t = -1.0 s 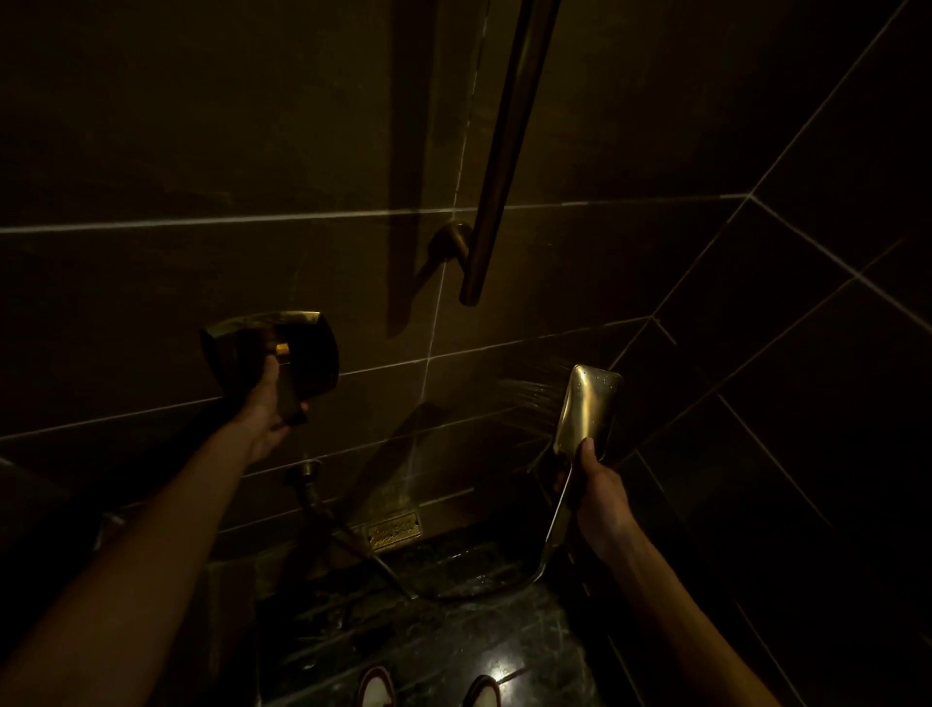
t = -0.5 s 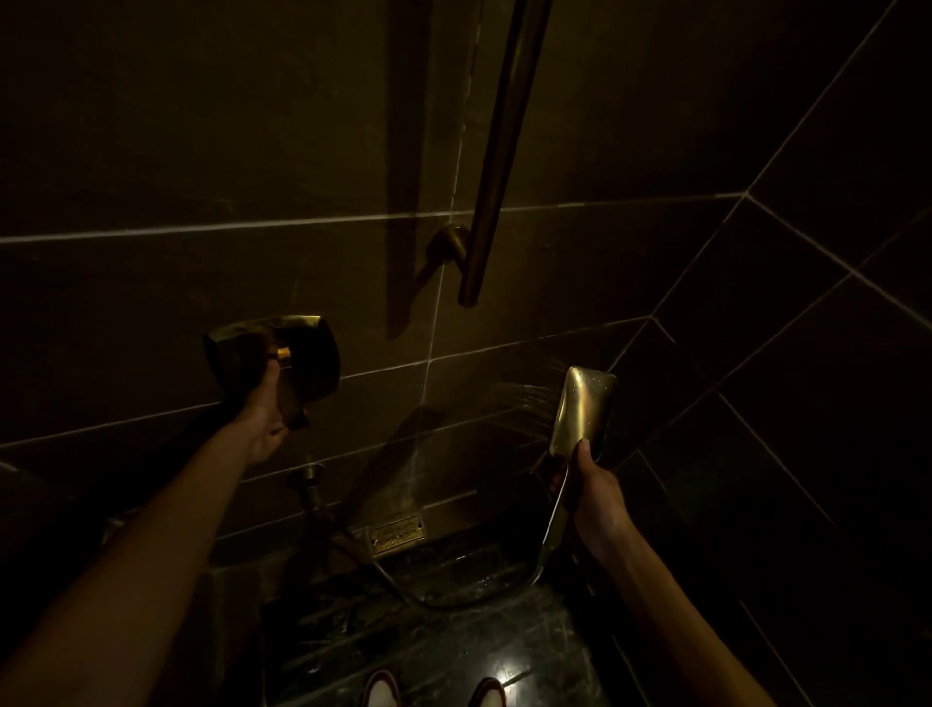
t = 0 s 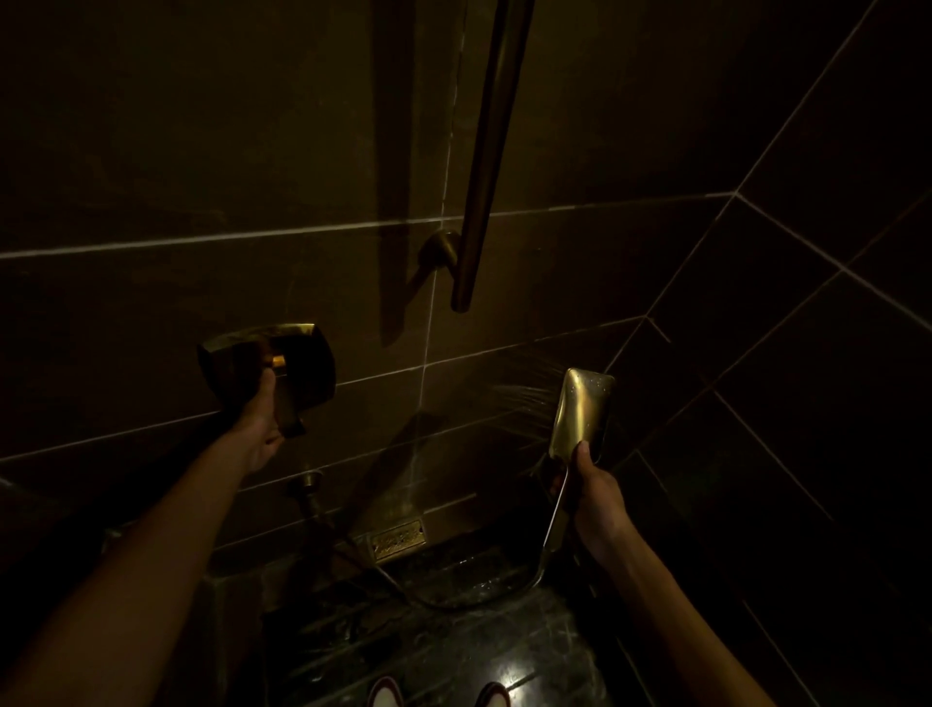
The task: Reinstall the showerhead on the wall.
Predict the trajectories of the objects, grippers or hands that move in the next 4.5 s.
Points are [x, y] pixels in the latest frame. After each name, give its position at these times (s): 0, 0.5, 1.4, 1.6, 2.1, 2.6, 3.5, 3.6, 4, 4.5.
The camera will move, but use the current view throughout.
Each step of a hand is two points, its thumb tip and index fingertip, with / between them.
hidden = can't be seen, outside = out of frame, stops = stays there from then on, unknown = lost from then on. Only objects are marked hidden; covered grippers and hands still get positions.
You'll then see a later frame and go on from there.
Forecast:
brass handheld showerhead: [577, 434] [575, 429] [555, 410] [556, 402] [574, 360] [720, 67] hidden hidden hidden hidden
left hand: [271, 365]/[274, 394] [273, 366]/[280, 401] [267, 370]/[269, 386] [270, 376]/[279, 391] [272, 352]/[273, 377] outside outside outside outside outside
right hand: [579, 448]/[553, 464] [579, 442]/[553, 458] [557, 421]/[533, 440] [559, 412]/[538, 430] [553, 399]/[551, 394] [696, 121]/[666, 115] unknown

